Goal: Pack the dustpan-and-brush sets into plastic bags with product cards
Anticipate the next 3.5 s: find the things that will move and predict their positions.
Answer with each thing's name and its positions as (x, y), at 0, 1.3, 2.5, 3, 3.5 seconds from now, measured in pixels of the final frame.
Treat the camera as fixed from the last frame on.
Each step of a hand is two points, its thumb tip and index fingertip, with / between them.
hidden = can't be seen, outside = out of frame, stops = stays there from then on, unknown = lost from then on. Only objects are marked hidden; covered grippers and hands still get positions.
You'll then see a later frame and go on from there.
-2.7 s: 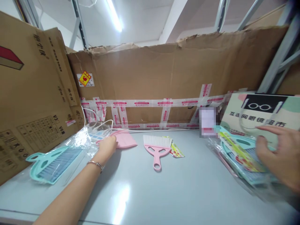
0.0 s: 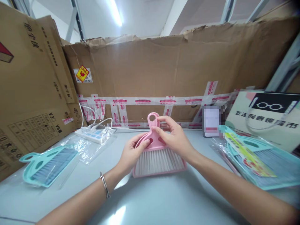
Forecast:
pink dustpan: (157, 152) (158, 152) (146, 135) (151, 139) (150, 139)
pink brush with white bristles: (157, 148) (158, 147) (144, 130) (150, 135) (149, 134)
left hand: (150, 140)/(151, 133) (153, 136)/(155, 133) (139, 132)/(138, 127) (144, 136)/(144, 132) (142, 136)/(143, 134)
right hand: (154, 127)/(154, 123) (155, 129)/(154, 130) (171, 130)/(173, 131) (168, 142)/(169, 138) unknown

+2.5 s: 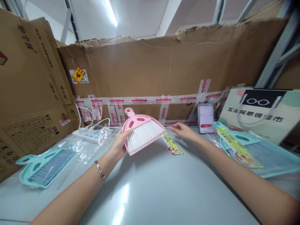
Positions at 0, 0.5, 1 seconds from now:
pink dustpan: (142, 133) (147, 137) (146, 137)
pink brush with white bristles: (141, 129) (146, 133) (145, 133)
left hand: (135, 130)/(134, 126) (140, 134)/(140, 131) (139, 135)/(140, 132)
right hand: (167, 128)/(169, 129) (165, 140)/(166, 136) unknown

